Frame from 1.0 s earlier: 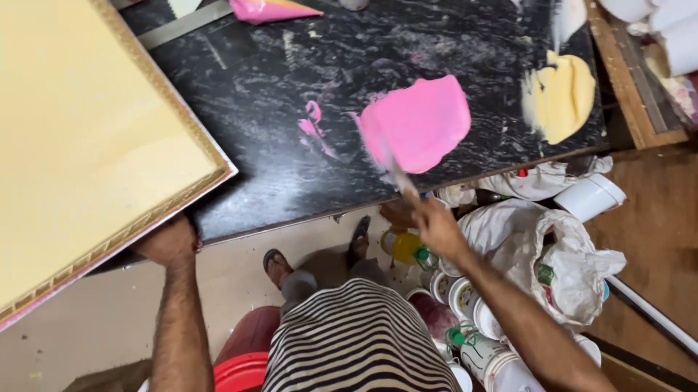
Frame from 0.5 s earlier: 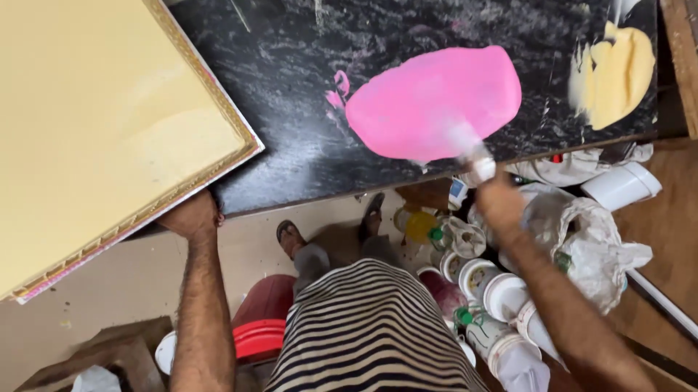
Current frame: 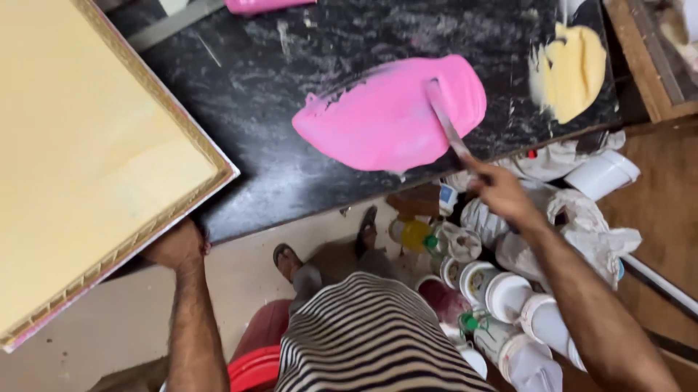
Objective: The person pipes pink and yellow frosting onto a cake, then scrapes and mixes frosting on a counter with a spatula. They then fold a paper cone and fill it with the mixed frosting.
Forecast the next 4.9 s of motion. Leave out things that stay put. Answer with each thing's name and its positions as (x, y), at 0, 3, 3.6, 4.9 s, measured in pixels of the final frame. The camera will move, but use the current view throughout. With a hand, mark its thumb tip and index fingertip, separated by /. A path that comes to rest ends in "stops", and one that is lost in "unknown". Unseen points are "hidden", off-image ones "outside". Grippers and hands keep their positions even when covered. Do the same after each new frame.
blue-handled icing spatula: (453, 136) (419, 170) (462, 138) (535, 108)
left hand: (136, 228)/(143, 198) (127, 219)/(136, 186) (188, 166)/(149, 166) (192, 170)/(162, 163)
right hand: (480, 176)/(473, 147) (460, 219)/(455, 190) (460, 176)/(476, 151) (530, 155)/(540, 132)

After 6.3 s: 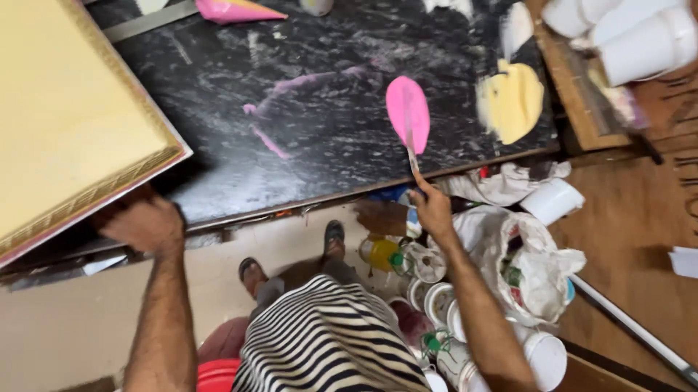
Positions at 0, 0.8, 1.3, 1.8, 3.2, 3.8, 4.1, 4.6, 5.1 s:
blue-handled icing spatula: (412, 150) (390, 147) (467, 144) (348, 155) (415, 157) (381, 153) (374, 145) (390, 159) (365, 142)
left hand: (149, 187)/(114, 178) (147, 178)/(112, 175) (151, 183)/(122, 178) (156, 184)/(124, 179) (171, 184)/(151, 172) (172, 177)/(157, 173) (177, 177)/(160, 170) (182, 179)/(166, 168) (181, 171)/(167, 169)
right hand: (418, 190)/(420, 166) (417, 191)/(402, 168) (463, 180)/(472, 165) (365, 197)/(370, 174) (421, 196)/(416, 186) (391, 196)/(401, 175) (399, 199)/(397, 177) (390, 207)/(396, 184) (373, 182)/(383, 163)

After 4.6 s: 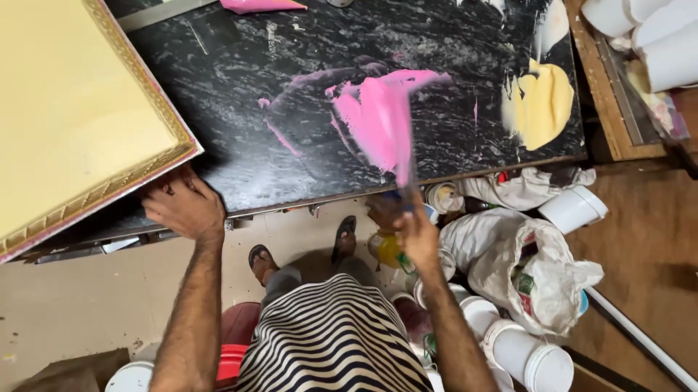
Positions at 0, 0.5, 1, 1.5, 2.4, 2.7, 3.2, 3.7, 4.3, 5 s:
blue-handled icing spatula: (405, 163) (379, 144) (426, 165) (503, 136) (389, 184) (498, 159) (457, 150) (308, 113) (441, 130) (436, 162)
red cleaning rag: hidden hidden hidden hidden (171, 185) (172, 185) (192, 186) (165, 199) (206, 179) (235, 288)
left hand: (192, 179)/(175, 168) (190, 171)/(176, 168) (169, 187)/(155, 184) (154, 192)/(146, 193) (188, 179)/(169, 173) (192, 177)/(174, 170) (207, 176)/(192, 173) (190, 184)/(173, 179) (253, 201)/(212, 173) (226, 267)/(220, 250)
right hand: (403, 213)/(410, 190) (386, 185)/(396, 166) (446, 214)/(436, 195) (497, 192)/(506, 158) (407, 218)/(402, 222) (487, 201)/(493, 188) (455, 194)/(454, 192) (354, 148)/(354, 124) (441, 189)/(445, 165) (268, 288)/(256, 264)

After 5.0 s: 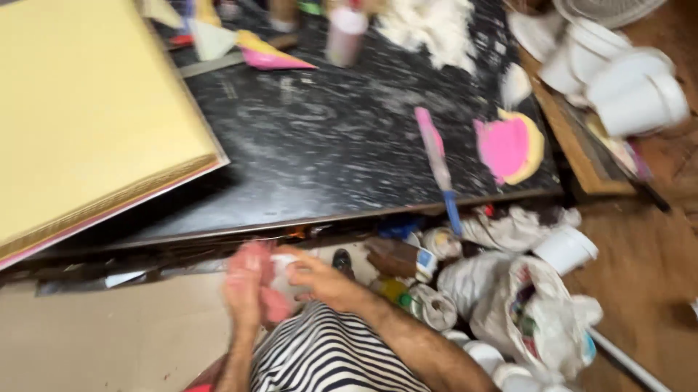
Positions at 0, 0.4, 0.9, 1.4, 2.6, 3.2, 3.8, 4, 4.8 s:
red cleaning rag: (260, 278) (161, 351) (139, 352) outside stops
left hand: (252, 261)/(247, 247) (300, 287)/(277, 264) (282, 242)/(275, 240) (387, 363)/(379, 326) (433, 341)/(429, 320) (436, 331)/(432, 310) (460, 340)/(458, 325) outside/(532, 383) outside
right hand: (289, 283)/(278, 261) (297, 275)/(282, 270) (299, 304)/(317, 276) (505, 329)/(505, 311) outside outside outside outside outside

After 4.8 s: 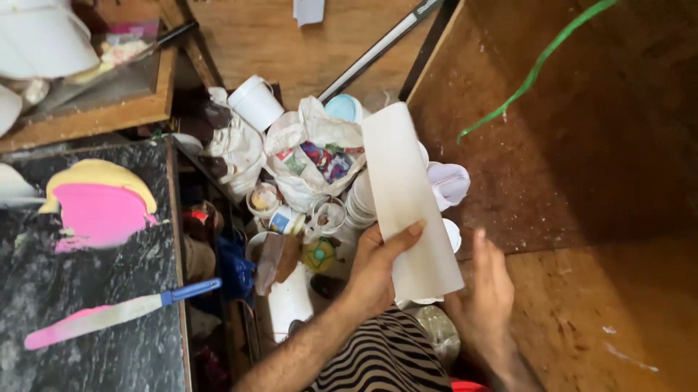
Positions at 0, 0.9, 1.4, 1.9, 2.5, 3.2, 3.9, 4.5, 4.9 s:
white paper sheet (piping cone): (408, 201) (425, 233) (441, 231) (405, 277) (368, 290) (318, 268) (283, 295) (244, 263) (256, 351)
left hand: (413, 229)/(422, 224) (405, 260)/(431, 225) (343, 160)/(238, 64) (331, 237)/(327, 192) (292, 290)/(279, 245) (220, 279)/(180, 256) (252, 312)/(226, 281) (313, 345)/(285, 335) outside
right hand: (444, 279)/(474, 230) (619, 221)/(656, 173) (594, 222)/(606, 205) (535, 248)/(538, 238) (490, 232)/(483, 220) (448, 214)/(441, 206) (405, 209)/(396, 205) (311, 311)/(302, 318) (274, 316)/(258, 314)

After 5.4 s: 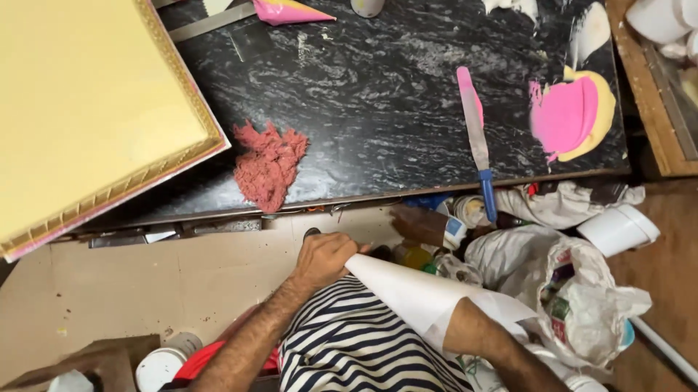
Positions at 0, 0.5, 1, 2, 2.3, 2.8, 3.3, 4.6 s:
blue-handled icing spatula: (477, 144) (477, 144) (464, 140) (552, 139) (530, 134) (441, 162) (513, 135) (637, 140)
white paper sheet (piping cone): (425, 299) (405, 272) (356, 189) (366, 170) (335, 185) (352, 171) (382, 166) (417, 179)
left hand: (369, 251)/(348, 255) (351, 234)/(336, 240) (329, 211)/(320, 209) (367, 194)/(358, 185) (356, 201)/(346, 195) (346, 203)/(337, 200) (360, 197)/(348, 196) (385, 197)/(373, 197)
right hand: (419, 316)/(406, 295) (460, 276)/(450, 256) (460, 204)/(463, 170) (542, 192)/(549, 171) (517, 181)/(536, 161) (458, 207)/(464, 187) (491, 199)/(502, 166) (618, 187)/(626, 167)

